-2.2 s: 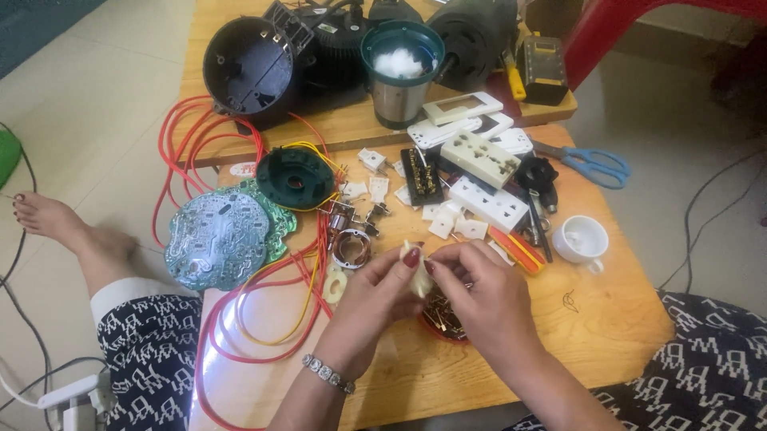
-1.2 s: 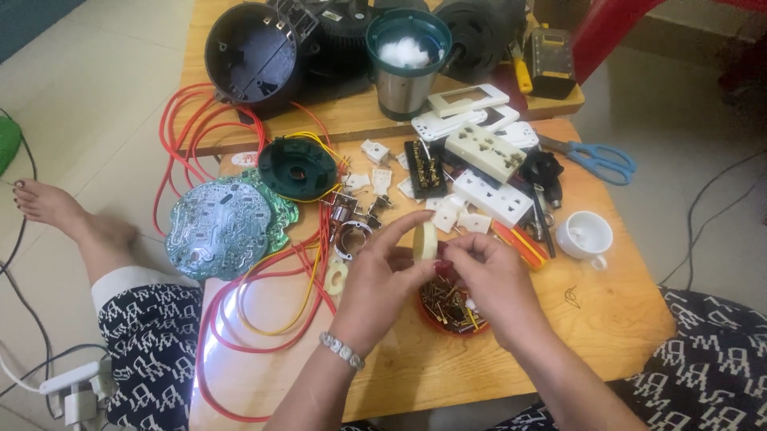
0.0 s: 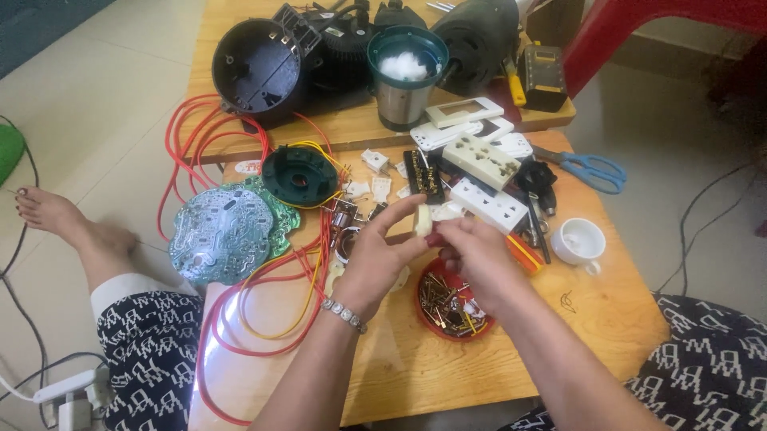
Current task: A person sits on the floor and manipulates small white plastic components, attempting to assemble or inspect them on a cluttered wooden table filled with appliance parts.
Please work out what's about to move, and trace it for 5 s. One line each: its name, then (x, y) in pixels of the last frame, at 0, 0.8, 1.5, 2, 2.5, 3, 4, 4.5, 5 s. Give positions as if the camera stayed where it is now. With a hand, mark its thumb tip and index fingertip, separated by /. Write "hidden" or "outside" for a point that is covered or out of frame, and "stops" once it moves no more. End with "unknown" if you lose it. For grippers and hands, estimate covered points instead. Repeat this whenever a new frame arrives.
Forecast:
cream plastic cup-shaped cap: (423, 221) (410, 220) (418, 225) (414, 226) (320, 206) (275, 223) (316, 275) stops
small white cotton wad: (426, 218) (420, 212) hidden hidden (466, 223) (454, 228) (437, 237) (448, 234) (450, 232)
left hand: (434, 244)/(424, 196) (391, 193)/(423, 215) (432, 232)/(405, 205) (431, 242)/(413, 199) (344, 202)/(308, 177) (293, 231)/(260, 183) (377, 253)/(376, 230) (384, 260)/(386, 246) (393, 260)/(388, 251)
right hand: (438, 228)/(429, 230) (429, 216)/(426, 203) (436, 236)/(431, 232) (448, 242)/(440, 247) (479, 228)/(477, 218) (462, 234)/(457, 222) (445, 244)/(440, 232) (458, 242)/(453, 229) (463, 239)/(457, 228)

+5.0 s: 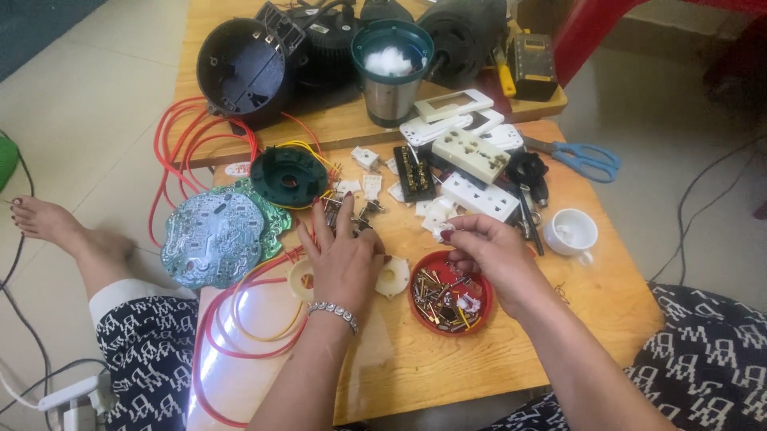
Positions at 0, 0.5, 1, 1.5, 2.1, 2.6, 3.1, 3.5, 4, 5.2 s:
cream plastic disc with center hole and tabs: (391, 275) (396, 252) (398, 237) (434, 228) (422, 223) (409, 221) (418, 228) (419, 234) (411, 232) (419, 237)
small white cotton wad: (441, 231) (436, 231) (445, 224) (460, 193) (442, 212) hidden hidden hidden hidden hidden
left hand: (385, 261)/(380, 252) (388, 235)/(383, 232) (387, 223)/(392, 217) (417, 222)/(421, 214) (409, 228)/(413, 212) (390, 213)/(413, 211) (402, 225)/(411, 218) (408, 228)/(419, 223) (398, 229)/(408, 225) (406, 230)/(416, 225)
right hand: (453, 238)/(448, 227) (447, 240)/(442, 229) (454, 231)/(449, 220) (471, 206)/(466, 193) (454, 223)/(439, 212) (424, 239)/(417, 236) (446, 230)/(451, 228) (443, 220)/(446, 221) (440, 226)/(440, 224) (438, 225)/(438, 223)

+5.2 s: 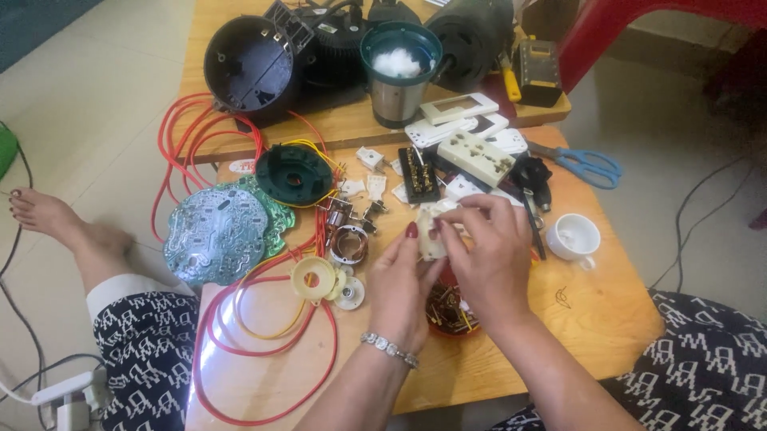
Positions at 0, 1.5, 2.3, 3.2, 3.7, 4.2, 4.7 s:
cream plastic disc with center hole and tabs: (433, 233) (423, 214) (432, 223) (437, 224) (429, 227) (442, 234) (438, 238)
small white cotton wad: hidden (423, 226) hidden (441, 228) hidden hidden hidden
left hand: (414, 229)/(423, 224) (403, 209)/(412, 201) (416, 226)/(417, 215) (415, 217)/(431, 212) (426, 225)/(435, 218) (442, 229)/(438, 215) (432, 226)/(433, 220)
right hand: (445, 224)/(446, 222) (434, 231)/(435, 232) (428, 247)/(427, 243) (446, 237)/(443, 239) (446, 240)/(443, 238) (452, 242)/(449, 238) (442, 244)/(438, 235)

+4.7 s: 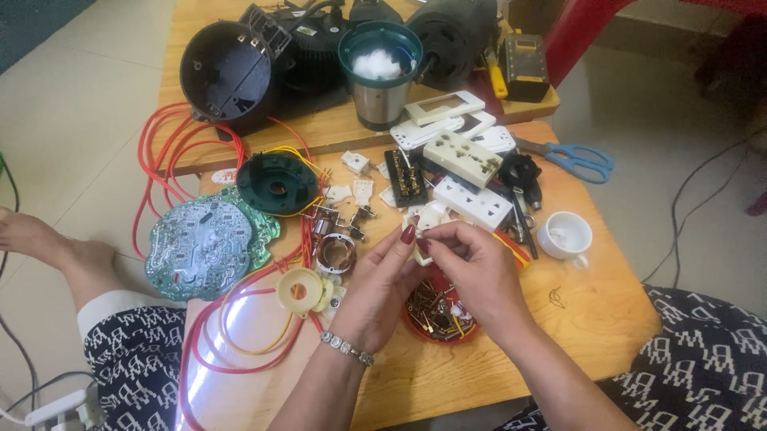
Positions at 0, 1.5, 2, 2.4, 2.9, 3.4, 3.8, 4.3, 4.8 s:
cream plastic disc with center hole and tabs: (422, 241) (417, 258) (420, 257) (417, 258) (417, 254) (427, 251) (412, 259) (408, 258) (424, 245)
left hand: (413, 230)/(417, 222) (415, 238)/(417, 227) (421, 241)/(426, 224) (419, 232)/(405, 225) (414, 230)/(421, 231) (437, 245)/(425, 226) (414, 228)/(411, 229) (416, 230)/(420, 229) (430, 232)/(430, 220)
right hand: (426, 247)/(421, 238) (423, 262)/(425, 260) (427, 259)/(426, 255) (420, 263)/(424, 258) (424, 263)/(422, 258) (425, 255)/(425, 249) (416, 262)/(418, 257) (420, 260)/(421, 256) (427, 252)/(427, 246)

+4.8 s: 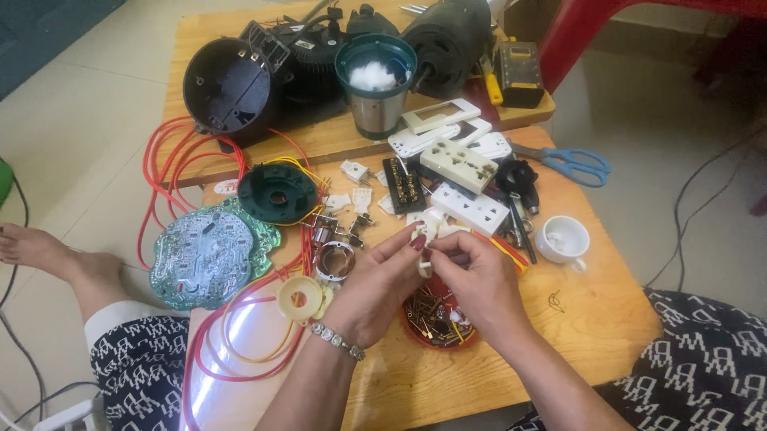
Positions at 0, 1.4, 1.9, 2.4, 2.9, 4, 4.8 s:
left hand: (429, 239)/(429, 227) (426, 240)/(416, 226) (424, 241)/(420, 221) (427, 242)/(416, 221) (426, 233)/(421, 208) (419, 211)/(424, 231) (411, 216)/(416, 226)
right hand: (426, 259)/(426, 252) (423, 256)/(424, 250) (433, 254)/(429, 247) (422, 261)/(423, 256) (429, 251)/(416, 246) (413, 256)/(407, 246) (403, 258)/(404, 254)

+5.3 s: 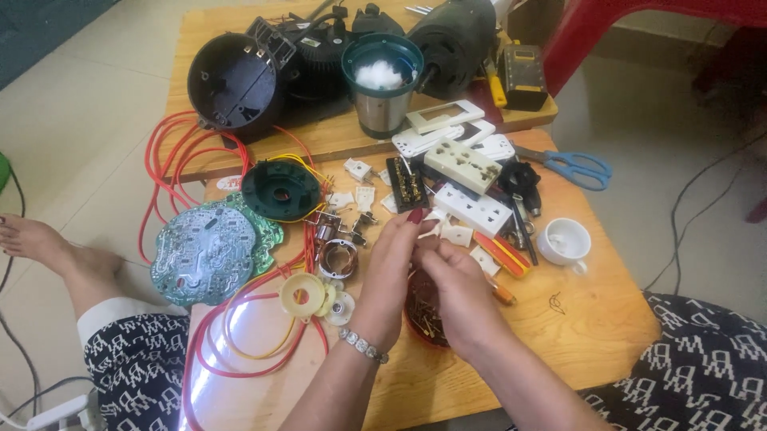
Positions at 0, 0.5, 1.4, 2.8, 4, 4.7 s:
cream plastic disc with center hole and tabs: hidden (413, 240) (402, 251) (404, 259) (390, 258) (385, 260)
left hand: (420, 217)/(427, 213) (434, 239)/(435, 219) (397, 213)/(426, 201) (383, 220)/(414, 211) (370, 221)/(397, 207) (365, 225)/(392, 210)
right hand: (411, 252)/(404, 252) (410, 248)/(408, 260) (405, 257)/(398, 255) (404, 255)/(405, 253) (404, 265)/(411, 265) (397, 278)/(404, 279)

